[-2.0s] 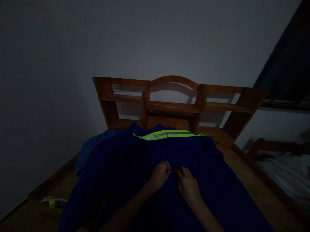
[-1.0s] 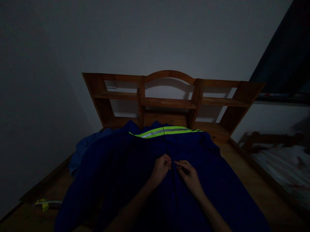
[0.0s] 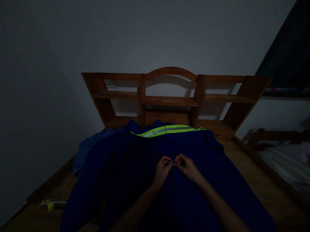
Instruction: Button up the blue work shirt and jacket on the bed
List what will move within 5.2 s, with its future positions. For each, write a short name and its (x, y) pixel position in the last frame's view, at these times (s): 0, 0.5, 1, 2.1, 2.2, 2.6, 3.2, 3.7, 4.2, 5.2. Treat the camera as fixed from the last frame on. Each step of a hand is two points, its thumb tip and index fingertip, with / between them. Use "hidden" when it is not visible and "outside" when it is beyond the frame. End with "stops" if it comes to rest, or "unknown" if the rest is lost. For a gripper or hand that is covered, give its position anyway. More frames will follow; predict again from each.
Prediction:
dark blue work jacket with reflective stripe: (164, 173) (164, 173) (163, 173) (165, 174) (164, 174) (165, 174) (164, 176) (163, 181) stops
left hand: (172, 162)/(171, 160) (172, 163)/(171, 160) (172, 163)/(171, 162) (176, 164)/(172, 161) (177, 164)/(172, 161) (177, 166)/(173, 162) (172, 165)/(173, 162) (168, 207)/(169, 195) (174, 198)/(178, 197) (177, 190)/(180, 191)
right hand: (176, 164)/(176, 162) (176, 164)/(176, 162) (176, 163)/(176, 162) (178, 161)/(177, 162) (178, 161)/(177, 162) (177, 162)/(177, 162) (180, 156)/(177, 155) (190, 214)/(182, 205) (189, 212)/(180, 202) (186, 193)/(184, 194)

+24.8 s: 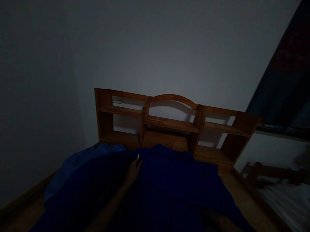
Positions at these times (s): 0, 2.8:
dark blue work jacket with reflective stripe: (157, 192) (174, 211)
left hand: (142, 161)/(141, 159) (134, 207)/(139, 186)

